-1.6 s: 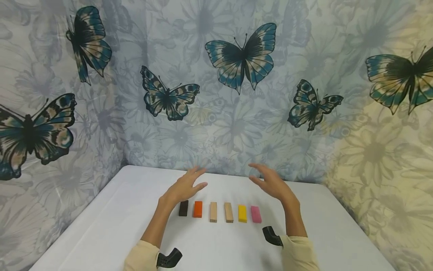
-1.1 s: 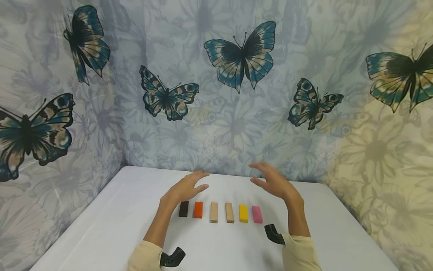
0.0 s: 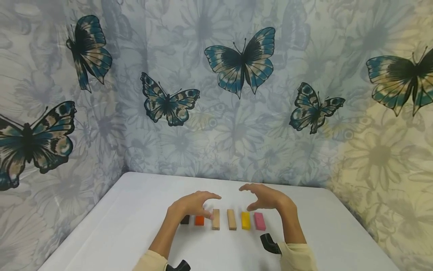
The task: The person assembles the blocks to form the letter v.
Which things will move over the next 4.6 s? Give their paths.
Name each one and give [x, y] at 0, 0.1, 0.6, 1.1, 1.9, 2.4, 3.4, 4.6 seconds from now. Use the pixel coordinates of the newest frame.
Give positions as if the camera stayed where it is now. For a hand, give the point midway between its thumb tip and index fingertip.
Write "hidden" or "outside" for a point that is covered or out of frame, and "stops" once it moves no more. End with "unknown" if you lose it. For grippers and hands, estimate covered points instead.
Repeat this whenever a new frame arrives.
left hand: [223, 209] [223, 212] [223, 216] [223, 220] [224, 223] [225, 224] [225, 224] [222, 229]
right hand: [249, 202] [249, 207] [240, 218] [236, 221] [235, 224] [235, 223] [236, 224] [248, 213]

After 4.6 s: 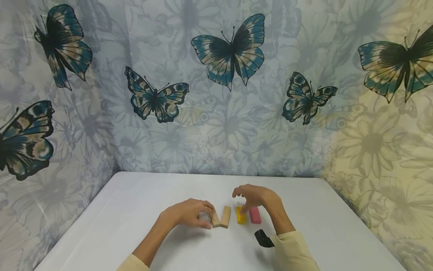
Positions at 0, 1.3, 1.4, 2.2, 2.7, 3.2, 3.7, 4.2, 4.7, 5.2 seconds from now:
yellow block: [241, 215] [240, 215] [240, 215] [242, 209] [236, 197] [229, 196] [227, 198] stops
right hand: [243, 208] [246, 220] [247, 219] [248, 213] [241, 201] [234, 200] [232, 203] stops

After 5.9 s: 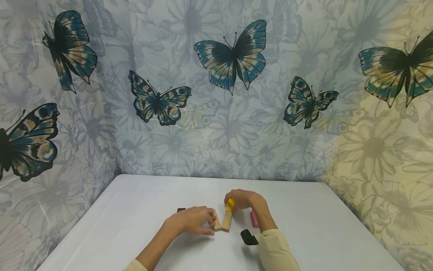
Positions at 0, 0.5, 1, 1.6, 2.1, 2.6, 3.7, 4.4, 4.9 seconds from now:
right hand: [236, 211] [237, 211] [236, 212] [236, 209] [236, 208] [240, 206] [263, 222] [262, 225] [263, 226]

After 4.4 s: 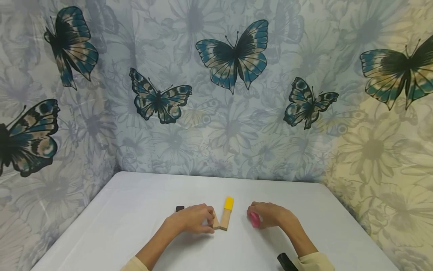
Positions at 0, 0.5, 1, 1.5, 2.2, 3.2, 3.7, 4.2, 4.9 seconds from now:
pink block: [254, 219] [254, 219] [256, 216] [249, 203] [236, 190] [233, 192] stops
right hand: [261, 225] [261, 226] [260, 220] [253, 208] [240, 193] [237, 194] [239, 195] [237, 197] [235, 198]

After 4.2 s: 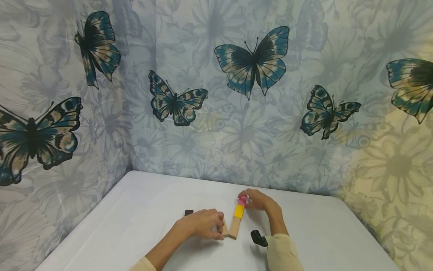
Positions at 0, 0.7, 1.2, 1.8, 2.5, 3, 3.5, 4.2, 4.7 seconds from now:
left hand: [227, 240] [226, 239] [227, 239] [227, 239] [227, 239] [226, 239] [227, 240] [212, 224] [211, 225]
right hand: [248, 205] [246, 205] [247, 205] [247, 205] [248, 205] [249, 205] [250, 213] stops

